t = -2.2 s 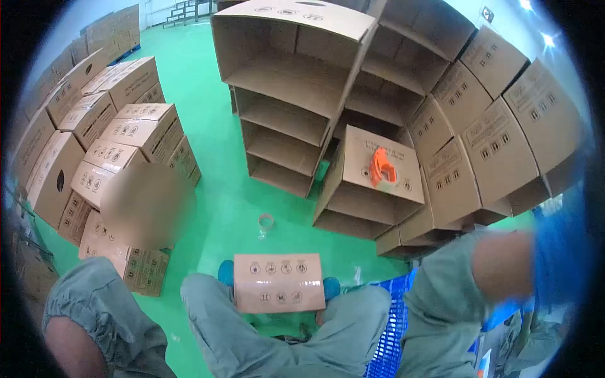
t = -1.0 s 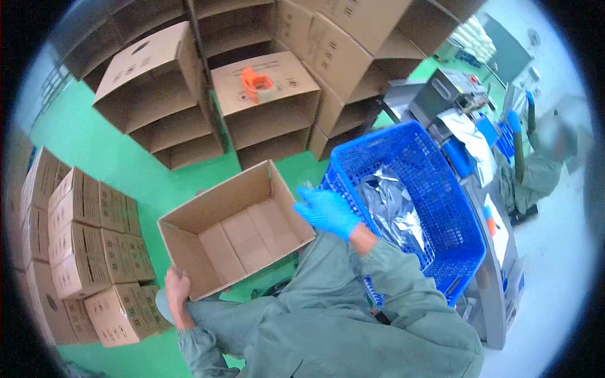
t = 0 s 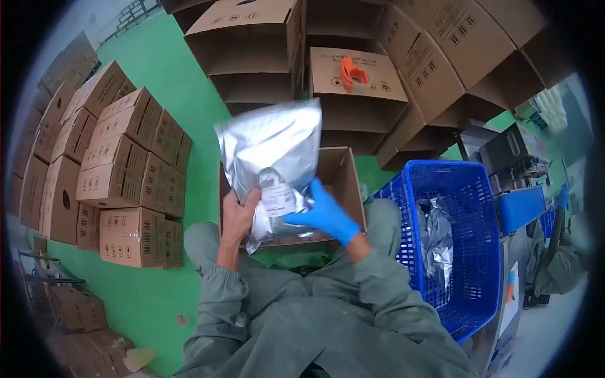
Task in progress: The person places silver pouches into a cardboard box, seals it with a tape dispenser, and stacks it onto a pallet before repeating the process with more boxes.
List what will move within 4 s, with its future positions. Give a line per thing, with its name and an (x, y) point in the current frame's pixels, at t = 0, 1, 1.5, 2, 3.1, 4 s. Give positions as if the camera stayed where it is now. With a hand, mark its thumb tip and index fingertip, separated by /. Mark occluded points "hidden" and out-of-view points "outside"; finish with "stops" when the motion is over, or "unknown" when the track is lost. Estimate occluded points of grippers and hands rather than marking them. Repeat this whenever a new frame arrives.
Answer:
silver foil pouch: (271, 168) (267, 212) (257, 226) stops
silver foil pouch: (437, 241) (445, 231) (320, 158) (273, 149) (306, 207) (306, 207)
silver foil pouch: hidden hidden (435, 228) (435, 228) (433, 237) (297, 236)
left hand: (261, 194)/(255, 187) (280, 233)/(263, 199) (286, 236)/(314, 177) (248, 167)/(247, 154) (288, 231)/(284, 216) (288, 224)/(291, 215)
right hand: (290, 218)/(298, 182) (458, 255)/(459, 251) (382, 268)/(377, 236) (299, 196)/(313, 155) (445, 259)/(446, 259) (315, 226)/(314, 204)

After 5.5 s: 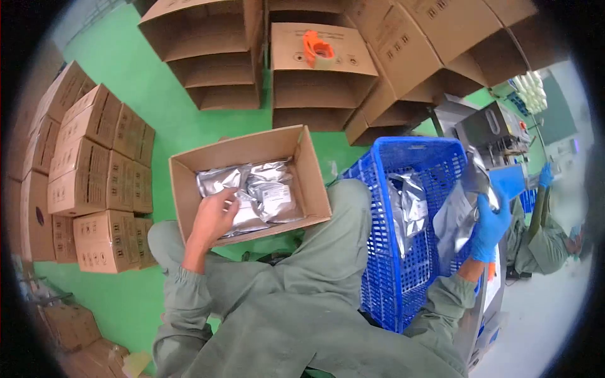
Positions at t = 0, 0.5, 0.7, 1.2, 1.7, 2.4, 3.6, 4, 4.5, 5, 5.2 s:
silver foil pouch: (230, 197) (216, 193) (211, 192) (211, 192) (211, 192) (211, 192) hidden hidden hidden hidden hidden
silver foil pouch: (463, 208) (212, 179) (216, 96) (206, 97) (264, 164) (269, 187) stops
silver foil pouch: hidden hidden hidden hidden hidden (494, 185) (226, 158) (230, 170) (227, 197) (228, 195) (215, 197)
left hand: (238, 202)/(235, 192) (211, 193)/(224, 177) (282, 224)/(209, 126) (162, 136)/(168, 113) (245, 196)/(244, 180) (210, 220)/(209, 206) (207, 204)/(193, 166) (194, 191)/(191, 186) (219, 218)/(218, 213) (233, 229)/(222, 210) (240, 227)/(235, 210)
right hand: (484, 198)/(493, 187) (337, 266)/(320, 242) (277, 231)/(296, 152) (282, 80)/(291, 60) (296, 185)/(302, 163) (502, 224)/(500, 218) (234, 216)/(252, 154) (235, 179)/(248, 166) (409, 184)/(413, 176) (399, 234)/(398, 241) (420, 221)/(420, 222)

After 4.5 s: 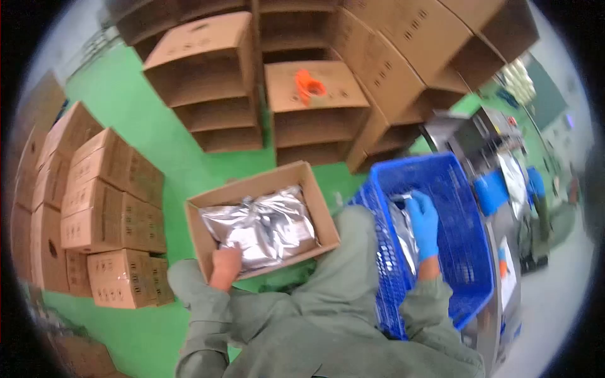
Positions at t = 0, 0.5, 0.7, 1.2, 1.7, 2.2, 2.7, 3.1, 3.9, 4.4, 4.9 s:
brown cardboard box: (262, 221) (262, 221) (262, 221) (262, 221) (262, 221) (262, 221) (254, 228) (261, 227) (259, 227) (255, 224) (240, 220)
silver foil pouch: (402, 232) (411, 225) (411, 225) (318, 183) (262, 155) (284, 221) (267, 220) (267, 220) hidden hidden hidden
left hand: (235, 254)/(233, 250) (250, 263)/(239, 247) (257, 260)/(251, 245) (317, 195)/(311, 182) (256, 190)/(247, 187) (289, 254)/(288, 209) (211, 246)/(184, 222) (281, 261)/(285, 229) (240, 227)/(225, 212) (218, 213)/(204, 203) (226, 210)/(212, 197)
right hand: (408, 203)/(411, 196) (408, 252)/(408, 259) (425, 236)/(426, 237) (382, 269)/(380, 265) (288, 188)/(299, 162) (320, 208)/(330, 187) (281, 234)/(296, 234) (301, 239)/(299, 241) (275, 215)/(272, 195) (296, 204)/(306, 212) (292, 96)/(299, 74)

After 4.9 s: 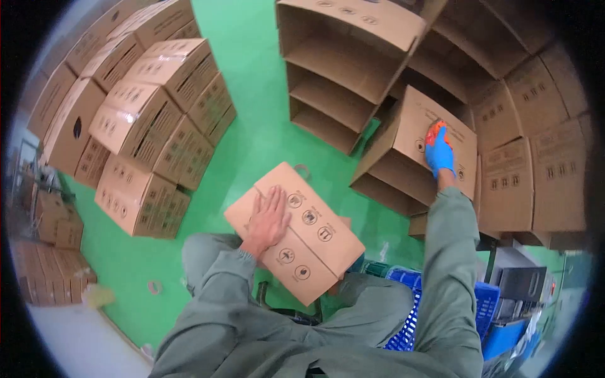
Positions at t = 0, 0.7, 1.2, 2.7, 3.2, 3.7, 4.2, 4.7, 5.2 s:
brown cardboard box: (295, 232) (291, 235) (291, 235) (285, 213) (290, 210) (287, 225) (166, 206) (105, 183) (105, 187)
orange tape dispenser: (438, 140) (318, 264) (280, 223) (316, 267) (429, 173) (440, 139) stops
left hand: (287, 214)/(280, 190) (301, 242)/(305, 245) (229, 154)/(232, 162) (302, 274)/(310, 230) (255, 173)/(242, 155) (235, 199)/(250, 205) (88, 238)/(99, 218) (82, 220)/(91, 210) (275, 87)/(262, 71)
right hand: (423, 144)/(442, 126) (318, 285)/(328, 249) (284, 244)/(284, 209) (313, 281)/(318, 265) (420, 189)/(441, 163) (368, 222)/(355, 214) (285, 190)/(263, 176) (116, 237)/(109, 232) (424, 279)/(421, 267)

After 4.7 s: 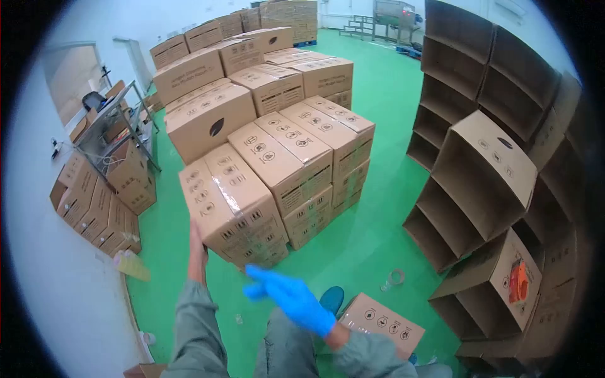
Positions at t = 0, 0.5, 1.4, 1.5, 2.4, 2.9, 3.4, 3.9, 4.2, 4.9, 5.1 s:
brown cardboard box: (484, 172) (484, 172) (441, 306) (431, 335) outside (402, 368) (402, 353) (393, 348) stops
silver foil pouch: hidden hidden outside outside (438, 375) (371, 346) (374, 332) stops
silver foil pouch: hidden hidden hidden hidden hidden hidden outside hidden outside (417, 375) (417, 375)
left hand: (188, 219)/(198, 214) (444, 221)/(433, 198) (380, 333)/(384, 327) (354, 371)/(361, 369) outside (367, 373)/(376, 351) outside outside outside/(442, 369) outside/(378, 372) outside/(384, 370)
right hand: (267, 287)/(253, 274) outside unknown

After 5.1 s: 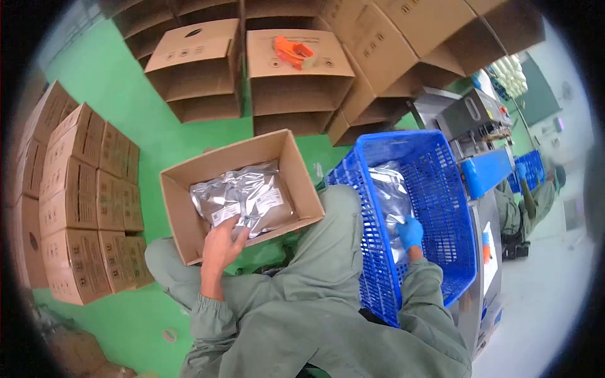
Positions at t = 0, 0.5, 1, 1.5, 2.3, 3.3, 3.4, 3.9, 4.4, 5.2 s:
silver foil pouch: (390, 206) (314, 121) (218, 208) stops
silver foil pouch: hidden hidden (391, 213) (391, 208) (389, 149) (264, 194) (264, 194) (264, 194) (264, 194) hidden
silver foil pouch: hidden hidden hidden hidden hidden (385, 189) (385, 189) (392, 187) (395, 186) (233, 225)
left hand: (243, 230)/(235, 220) (285, 202)/(275, 166) (220, 246)/(208, 234) (216, 256)/(209, 242) (257, 202)/(276, 183) (247, 219)/(231, 202) (243, 226)/(230, 206) (215, 240)/(207, 227) (217, 235)/(211, 221) (230, 233)/(224, 208)
right hand: (398, 225)/(405, 221) (375, 191)/(367, 159) (243, 234)/(242, 206) (392, 246)/(407, 244) (419, 233)/(401, 223) (388, 185)/(391, 174) (410, 195)/(412, 189) (397, 206)/(391, 212) (401, 210)/(398, 210) (291, 197)/(319, 78)

